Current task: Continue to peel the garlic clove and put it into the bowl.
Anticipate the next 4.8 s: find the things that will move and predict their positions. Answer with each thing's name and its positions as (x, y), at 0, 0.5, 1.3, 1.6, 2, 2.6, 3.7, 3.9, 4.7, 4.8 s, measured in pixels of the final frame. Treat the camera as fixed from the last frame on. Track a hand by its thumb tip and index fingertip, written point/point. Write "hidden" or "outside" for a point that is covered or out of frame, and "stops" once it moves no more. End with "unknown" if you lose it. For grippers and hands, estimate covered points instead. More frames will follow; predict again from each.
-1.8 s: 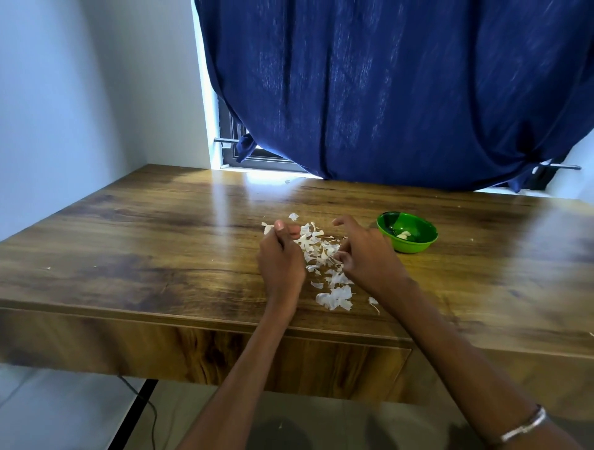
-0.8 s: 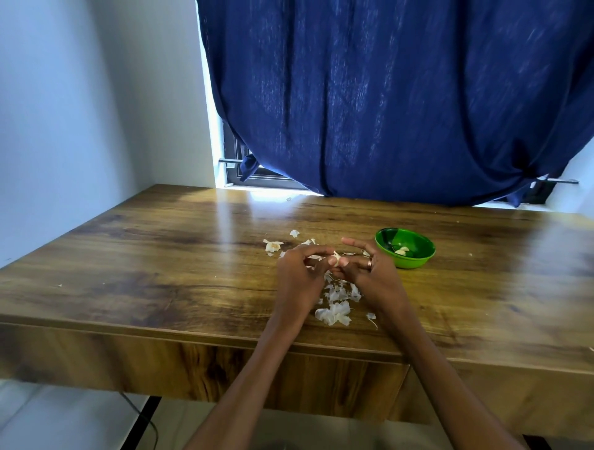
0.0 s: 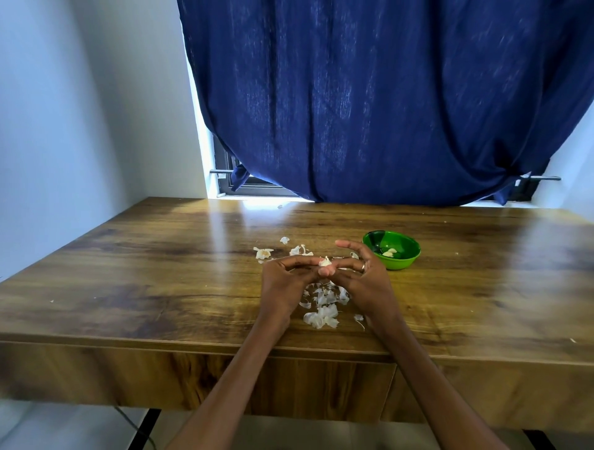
garlic clove: (325, 263) (327, 263) (331, 259) (331, 263) (326, 262) (326, 266) (331, 263) (334, 265) (341, 261) (338, 266)
left hand: (330, 271)/(321, 262) (330, 269)/(323, 261) (316, 270)/(318, 255) (325, 264)/(327, 250) (322, 262)/(326, 260) (329, 268)/(333, 268) (320, 263)/(328, 264) (318, 265)/(326, 263) (335, 267)/(338, 254) (332, 266)/(335, 259)
right hand: (321, 270)/(337, 243) (324, 270)/(333, 244) (334, 265)/(342, 242) (334, 266)/(340, 244) (324, 267)/(339, 242) (330, 277)/(329, 256) (331, 270)/(331, 251) (333, 269)/(334, 252) (342, 264)/(336, 248) (337, 265)/(332, 252)

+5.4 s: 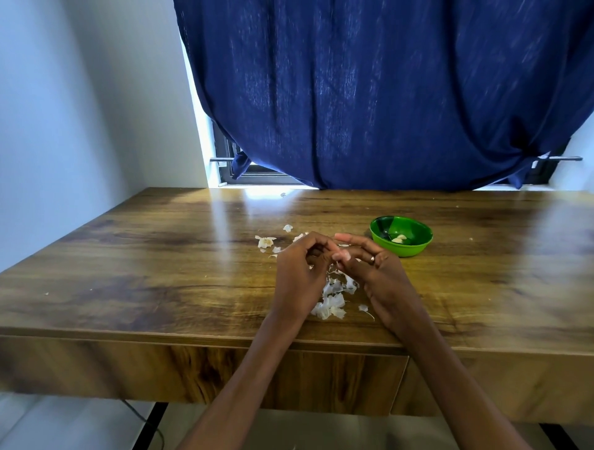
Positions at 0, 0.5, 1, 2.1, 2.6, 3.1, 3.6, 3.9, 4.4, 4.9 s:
left hand: (333, 251)/(337, 249) (340, 252)/(335, 255) (340, 253)/(343, 251) (341, 247)/(342, 243) (332, 246)/(326, 236) (312, 253)/(323, 234) (331, 247)/(325, 231) (338, 246)/(329, 229) (335, 251)/(331, 229) (345, 256)/(327, 232)
right hand: (337, 256)/(336, 236) (332, 259)/(336, 237) (341, 264)/(347, 242) (340, 260)/(349, 237) (333, 256)/(343, 230) stops

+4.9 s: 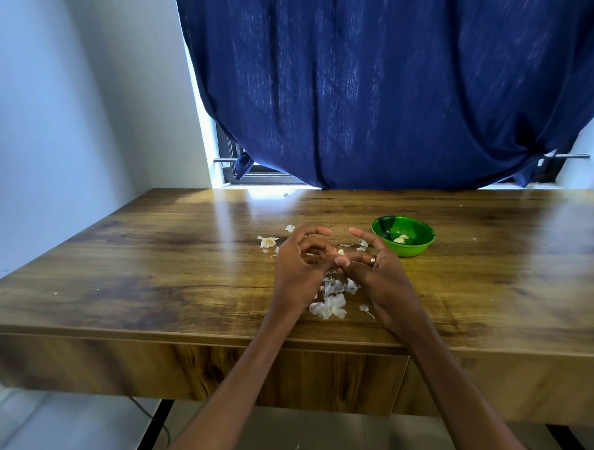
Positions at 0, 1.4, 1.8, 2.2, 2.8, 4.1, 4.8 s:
left hand: (345, 256)/(328, 233) (339, 267)/(335, 260) (329, 251)/(333, 246) (323, 241)/(327, 233) (330, 248)/(322, 236) (340, 259)/(326, 239) (343, 264)/(322, 244)
right hand: (336, 261)/(348, 230) (334, 275)/(339, 247) (329, 261)/(342, 234) (333, 257)/(348, 231) (334, 257)/(352, 231) (338, 262)/(351, 235) (335, 262)/(347, 226)

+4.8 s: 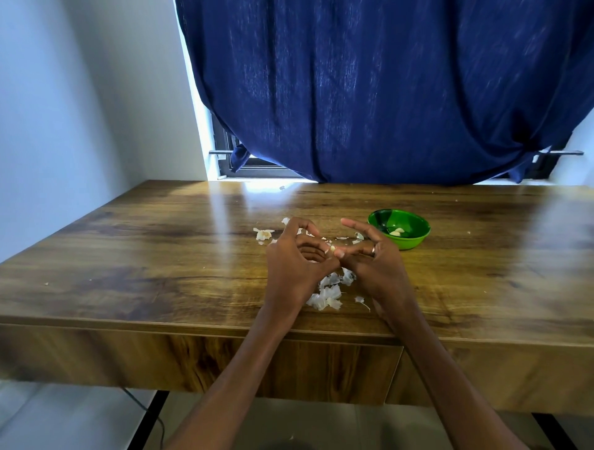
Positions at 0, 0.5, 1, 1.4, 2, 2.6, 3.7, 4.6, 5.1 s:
left hand: (339, 256)/(318, 235) (334, 256)/(314, 245) (335, 249)/(310, 241) (329, 252)/(313, 245) (333, 251)/(318, 240) (325, 250)/(311, 243) (325, 250)/(313, 244) (330, 247)/(324, 241) (317, 252)/(325, 242)
right hand: (331, 254)/(344, 218) (329, 258)/(343, 222) (331, 249)/(350, 220) (332, 250)/(348, 222) (335, 249)/(351, 222) (328, 253)/(348, 220) (335, 247)/(349, 220) (331, 250)/(348, 221) (341, 244)/(350, 224)

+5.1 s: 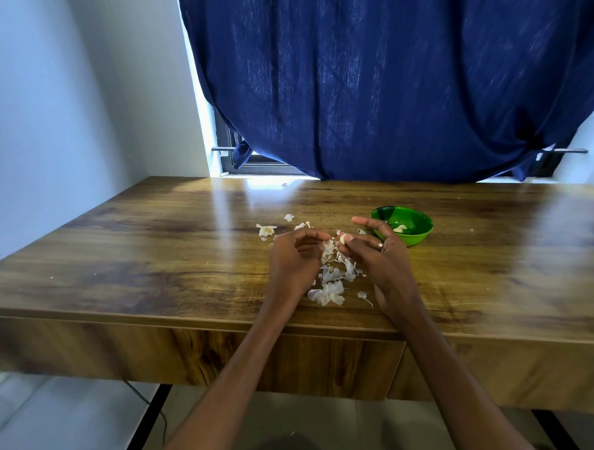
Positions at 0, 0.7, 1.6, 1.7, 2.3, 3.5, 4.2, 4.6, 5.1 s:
garlic clove: (343, 238) (341, 238) hidden hidden hidden (337, 240) (335, 245) (337, 252) (336, 251)
left hand: (320, 248)/(328, 237) (337, 242)/(337, 222) (332, 244)/(335, 228) (334, 242)/(334, 220) (342, 244)/(336, 235) (332, 242)/(326, 224) (327, 252)/(330, 234) (337, 258)/(338, 251) (335, 260)/(335, 251)
right hand: (344, 239)/(354, 220) (346, 237)/(342, 232) (339, 248)/(347, 235) (339, 248)/(347, 234) (334, 251)/(338, 239) (338, 245)/(348, 227) (335, 250)/(349, 218) (337, 259)/(346, 228) (339, 258)/(342, 227)

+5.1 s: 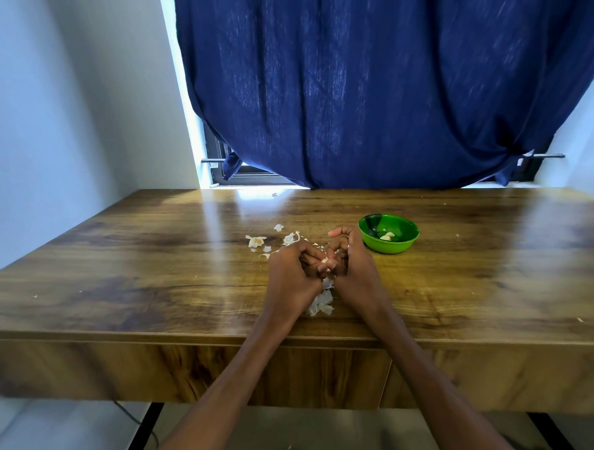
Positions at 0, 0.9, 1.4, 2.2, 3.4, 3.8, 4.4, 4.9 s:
garlic clove: (325, 261) (322, 250) (320, 251) (309, 244) (323, 251) (319, 252) (344, 235) (381, 234)
left hand: (324, 270)/(323, 261) (321, 257)/(324, 245) (321, 258)/(323, 251) (305, 250)/(310, 239) (320, 248)/(321, 242) (315, 252)/(318, 247) (304, 246)/(303, 253) (259, 267)/(258, 235)
right hand: (328, 267)/(330, 237) (329, 254)/(329, 232) (325, 255)/(327, 232) (323, 271)/(341, 234) (323, 257)/(342, 229) (320, 258)/(338, 228) (347, 237)/(366, 209) (392, 220)/(395, 190)

